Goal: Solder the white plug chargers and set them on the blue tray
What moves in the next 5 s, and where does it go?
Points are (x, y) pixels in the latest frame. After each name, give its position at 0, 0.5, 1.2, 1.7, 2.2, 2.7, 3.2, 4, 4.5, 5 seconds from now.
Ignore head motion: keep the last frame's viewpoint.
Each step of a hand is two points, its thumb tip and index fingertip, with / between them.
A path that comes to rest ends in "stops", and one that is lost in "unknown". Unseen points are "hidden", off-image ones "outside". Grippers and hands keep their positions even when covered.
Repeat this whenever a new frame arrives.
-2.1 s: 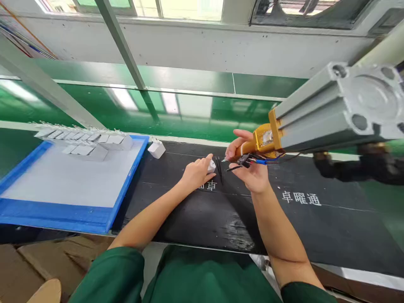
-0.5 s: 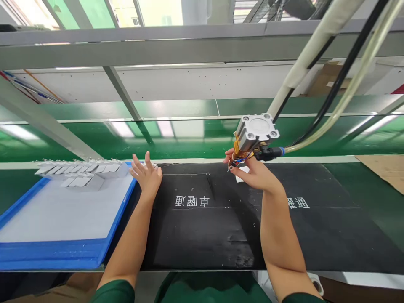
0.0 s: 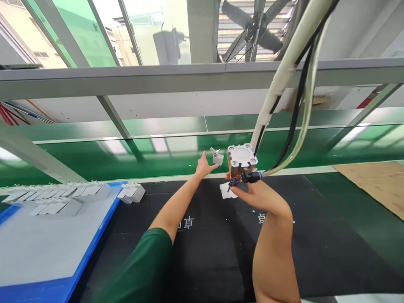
gold and silver pneumatic dispensing tool: (241, 165) (236, 163) (216, 160) (211, 168) (211, 168) (213, 169) (221, 182) (210, 164) (213, 157) (213, 157)
white plug charger: hidden hidden (182, 198) (188, 199) (187, 198) (188, 198) (190, 205) (181, 197) (181, 200) (181, 201)
right hand: (232, 186)/(227, 185) (226, 187)/(220, 184) (198, 191)/(197, 189) (182, 204)/(182, 175) (180, 198)/(182, 177) (181, 206)/(183, 175) (177, 217)/(182, 187) (184, 198)/(184, 174) (190, 190)/(191, 168) (190, 189)/(192, 167)

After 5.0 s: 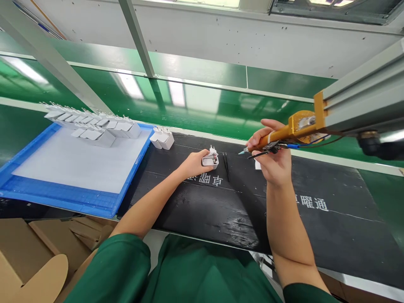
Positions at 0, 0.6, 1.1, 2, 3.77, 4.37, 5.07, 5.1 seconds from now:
gold and silver pneumatic dispensing tool: (322, 114) (322, 115) (324, 117) (326, 116) (314, 122) (315, 119) stops
left hand: (213, 168)/(210, 159) (212, 159)/(218, 151) (218, 163)/(216, 157) (211, 158)/(207, 151) (138, 141)/(116, 128) (136, 147)/(105, 127) (130, 146)/(92, 128) (130, 145)/(92, 127)

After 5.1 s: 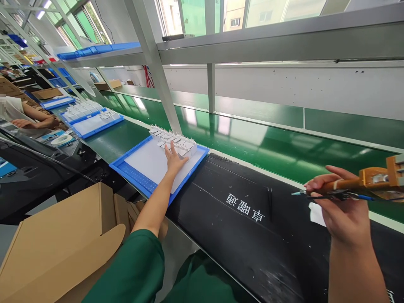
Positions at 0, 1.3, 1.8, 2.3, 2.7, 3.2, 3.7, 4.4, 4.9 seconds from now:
gold and silver pneumatic dispensing tool: (391, 175) (393, 177) outside outside outside stops
left hand: (188, 158)/(171, 141) (169, 153)/(162, 147) (176, 159)/(170, 153) (182, 162)/(177, 160) (183, 156)/(179, 157) (254, 219)/(252, 220) (261, 222)/(260, 223) (262, 217)/(259, 219) (257, 220)/(254, 222)
right hand: (309, 192)/(328, 167) (308, 192)/(325, 168) (320, 189)/(339, 168) (364, 201)/(386, 187) (335, 224)/(373, 216) (269, 222)/(269, 204) (271, 224)/(270, 204) (270, 224)/(261, 210) (267, 226)/(258, 209)

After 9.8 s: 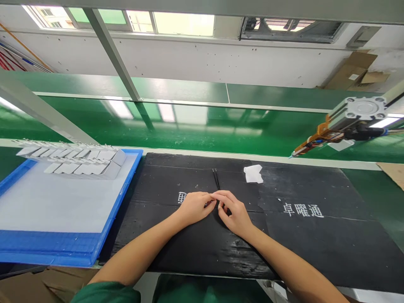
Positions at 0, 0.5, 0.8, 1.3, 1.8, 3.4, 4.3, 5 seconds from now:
white plug charger: (341, 145) (341, 145) (341, 145) (341, 145) (341, 145) (341, 145) (276, 136) (241, 198)
left hand: (213, 201)/(212, 205) (216, 202)/(214, 205) (217, 203)/(215, 206) (216, 202)/(214, 206) (216, 202)/(215, 205) (207, 182)/(208, 183) (263, 141)/(255, 130) (211, 187)/(208, 159)
right hand: (222, 205)/(210, 196) (222, 204)/(216, 196) (222, 203)/(217, 196) (221, 204)/(217, 195) (222, 204)/(218, 195) (221, 199)/(213, 197) (208, 205)/(204, 206) (220, 198)/(212, 202)

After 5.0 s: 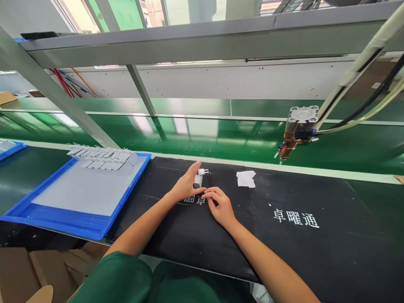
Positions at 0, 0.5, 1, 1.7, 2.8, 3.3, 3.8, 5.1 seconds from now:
gold and silver pneumatic dispensing tool: (294, 134) (294, 134) (303, 131) (207, 140) (196, 151) (196, 154) (197, 156) (274, 159)
white plug charger: (199, 178) (191, 176) (184, 178) (187, 175) (190, 178) (190, 181) (184, 173) (188, 176)
left hand: (203, 187)/(202, 163) (201, 185)/(201, 174) (202, 184)/(202, 175) (204, 183)/(202, 172) (207, 187)/(207, 175) (209, 191)/(208, 176) (204, 181)/(203, 170) (204, 179)/(203, 174)
right hand: (209, 197)/(201, 199) (214, 192)/(208, 193) (282, 154)/(291, 149) (196, 173)/(204, 152) (191, 183)/(198, 159) unknown

